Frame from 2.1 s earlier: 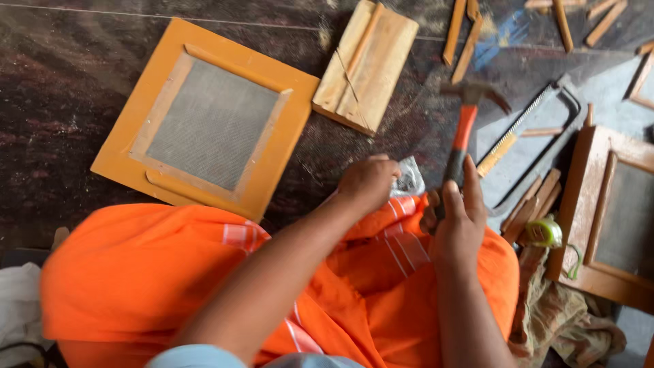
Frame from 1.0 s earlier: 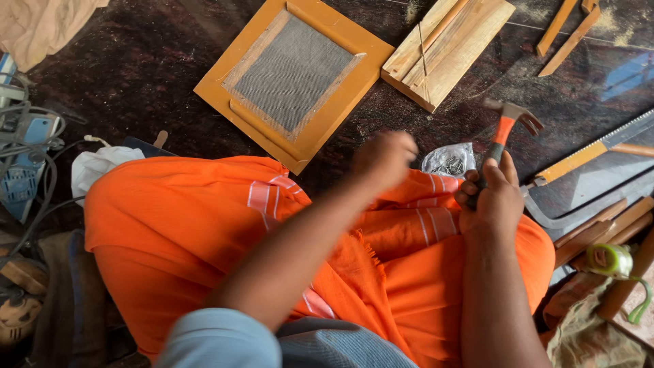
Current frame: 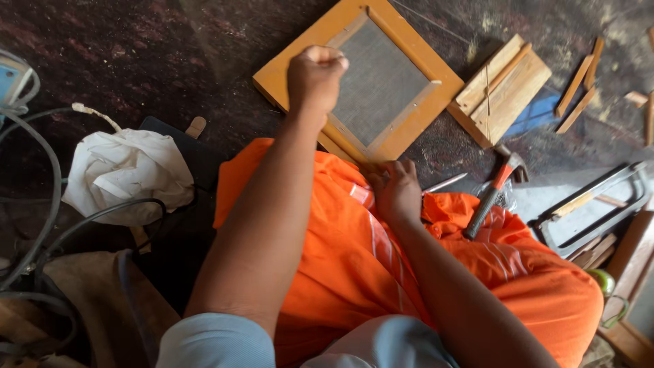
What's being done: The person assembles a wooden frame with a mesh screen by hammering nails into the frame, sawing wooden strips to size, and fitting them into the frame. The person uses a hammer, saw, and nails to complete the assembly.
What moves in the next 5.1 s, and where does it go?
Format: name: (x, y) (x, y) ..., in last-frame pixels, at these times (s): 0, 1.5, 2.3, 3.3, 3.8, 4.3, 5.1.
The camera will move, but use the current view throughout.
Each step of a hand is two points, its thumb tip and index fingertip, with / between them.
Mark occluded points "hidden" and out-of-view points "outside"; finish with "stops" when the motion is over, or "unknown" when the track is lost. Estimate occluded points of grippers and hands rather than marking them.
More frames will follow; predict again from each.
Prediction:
claw hammer with orange and black handle: (496, 187) (496, 187) (496, 187) (514, 160) (448, 133) (417, 134) (378, 135)
rounded orange wooden beading strip: (342, 144) (315, 89) (325, 94) (312, 103) (316, 98) stops
left hand: (345, 61)/(343, 57) (338, 110)/(319, 97) (352, 104)/(348, 107) (334, 117)/(332, 115) (341, 119)/(339, 117) (336, 116)/(334, 114) (333, 118)/(333, 113)
right hand: (372, 176)/(385, 168) (339, 137)/(342, 112) (430, 150)/(438, 138) (497, 174)/(496, 171) (428, 177)/(435, 158) (413, 185)/(433, 150) (404, 182)/(401, 150)

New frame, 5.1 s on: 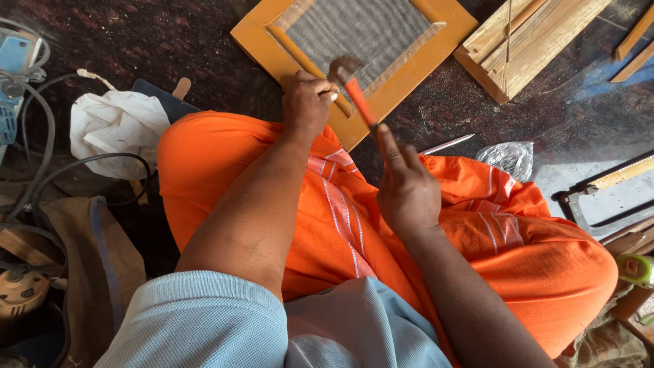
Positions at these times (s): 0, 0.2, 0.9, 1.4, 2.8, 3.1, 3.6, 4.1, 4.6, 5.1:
claw hammer with orange and black handle: (364, 110) (366, 113) (395, 105) (377, 58) (361, 68) (360, 69) (375, 69) (362, 68) (359, 65) (360, 62)
rounded orange wooden beading strip: (310, 72) (311, 71) (305, 64) (319, 58) (315, 47) (316, 47) (315, 49) (316, 46) (312, 46) (311, 60)
left hand: (332, 94)/(332, 89) (333, 93)/(329, 85) (321, 86)/(324, 71) (279, 27)/outside (274, 22)/(273, 20) (277, 22)/(274, 19) (273, 23)/(271, 17) (273, 20)/(271, 16) (275, 23)/(271, 13) (324, 74)/(269, 20)
right hand: (391, 162)/(385, 126) (390, 165)/(385, 125) (399, 158)/(412, 126) (359, 111)/(379, 111) (353, 107)/(367, 103) (352, 108)/(367, 105) (357, 109)/(368, 107) (352, 108)/(365, 104) (352, 107)/(366, 103) (348, 110)/(361, 106)

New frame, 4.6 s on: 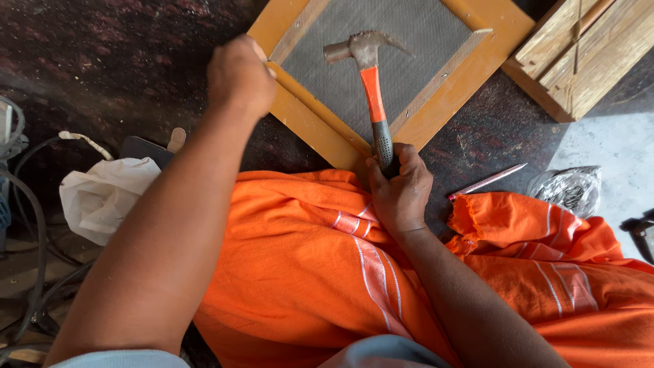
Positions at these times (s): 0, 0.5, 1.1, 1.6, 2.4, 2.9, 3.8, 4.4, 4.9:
claw hammer with orange and black handle: (375, 104) (374, 104) (386, 182) (400, 204) (372, 184) (405, 200) outside outside (616, 202)
rounded orange wooden beading strip: (319, 109) (324, 132) (305, 135) (306, 131) (310, 138) (316, 128) (311, 121) stops
left hand: (270, 67)/(262, 55) (334, 123)/(261, 67) (306, 107)/(252, 74) (299, 105)/(245, 66) (313, 121)/(254, 77) (297, 104)/(247, 64) (574, 184)/(566, 186) (552, 181)/(555, 183) (239, 46)/(248, 35)
right hand: (372, 159)/(387, 155) (367, 164)/(382, 158) (398, 230)/(397, 202) (398, 239)/(388, 220) (400, 227)/(397, 199) (415, 257)/(416, 218) (648, 271)/outside (626, 259)/outside (578, 245)/(617, 210)

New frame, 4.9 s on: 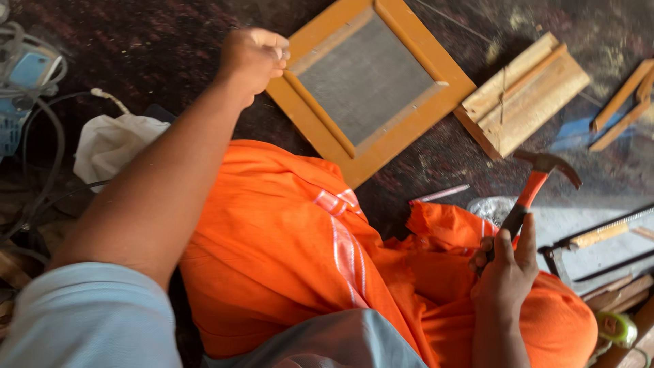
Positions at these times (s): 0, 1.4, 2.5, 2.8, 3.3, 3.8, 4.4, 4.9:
claw hammer with orange and black handle: (525, 202) (263, 75) (254, 83) (309, 92) (384, 94) (349, 74) (277, 53) (272, 50)
rounded orange wooden beading strip: (320, 113) (330, 107) (320, 106) (323, 116) (322, 123) (319, 118) (309, 106) (315, 109)
small metal nail: (280, 53) hidden hidden (284, 73) (284, 76) (282, 73) hidden hidden
left hand: (280, 49)/(288, 43) (305, 75)/(305, 73) (299, 81)/(298, 76) (292, 82)/(290, 66) (288, 81)/(288, 73) (286, 78)/(286, 69) stops
right hand: (502, 232)/(527, 212) (339, 141)/(342, 104) (323, 145)/(320, 106) (349, 166)/(358, 131) (367, 180)/(382, 151) (352, 165)/(362, 133) (326, 147)/(328, 110) (328, 146)/(332, 109)

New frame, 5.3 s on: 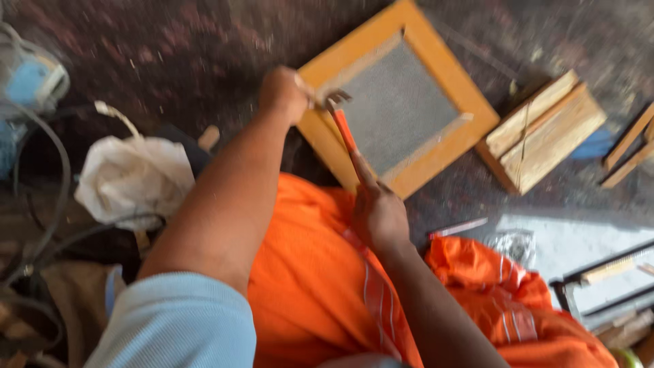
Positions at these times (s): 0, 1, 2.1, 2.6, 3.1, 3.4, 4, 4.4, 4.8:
claw hammer with orange and black handle: (347, 141) (534, 237) (631, 275) (639, 301) (639, 301) (639, 301) (612, 264) outside outside
rounded orange wooden beading strip: (338, 138) (361, 137) stops
left hand: (310, 97)/(308, 88) (309, 94)/(309, 84) (405, 190)/(404, 182) (387, 232)/(379, 203) (423, 294)/(401, 264) (430, 276)/(400, 257) (418, 263)/(389, 251) (422, 259)/(402, 235) (420, 259)/(400, 248)
right hand: (364, 187)/(365, 149) (488, 275)/(506, 247) (530, 255)/(542, 245) (471, 259)/(479, 257) (439, 280)/(435, 272) (450, 263)/(447, 256) (520, 246)/(527, 240) (580, 263)/(590, 256) (533, 241)/(529, 240)

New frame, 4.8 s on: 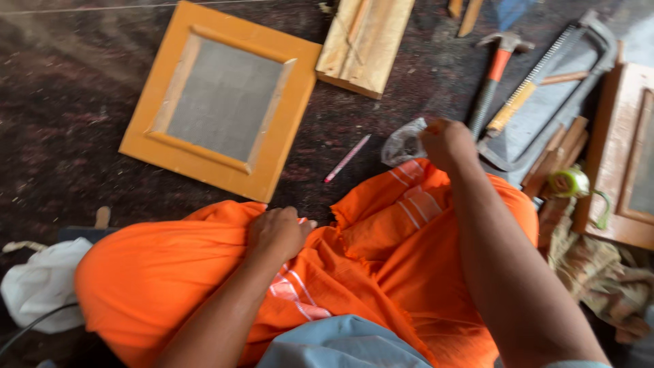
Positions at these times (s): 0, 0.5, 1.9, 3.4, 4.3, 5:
short brown wooden strip: hidden hidden hidden (525, 151) (549, 144) (549, 144)
short brown wooden strip: hidden hidden hidden (580, 152) (571, 183) (592, 198)
left hand: (312, 223)/(293, 224) (316, 227)/(298, 229) (315, 242)/(295, 235) (301, 223)/(287, 219) stops
right hand: (420, 134)/(422, 134) (445, 115)/(449, 116) (449, 154)/(454, 146) (555, 183)/(548, 182) (563, 215)/(570, 204) (587, 227)/(588, 206)

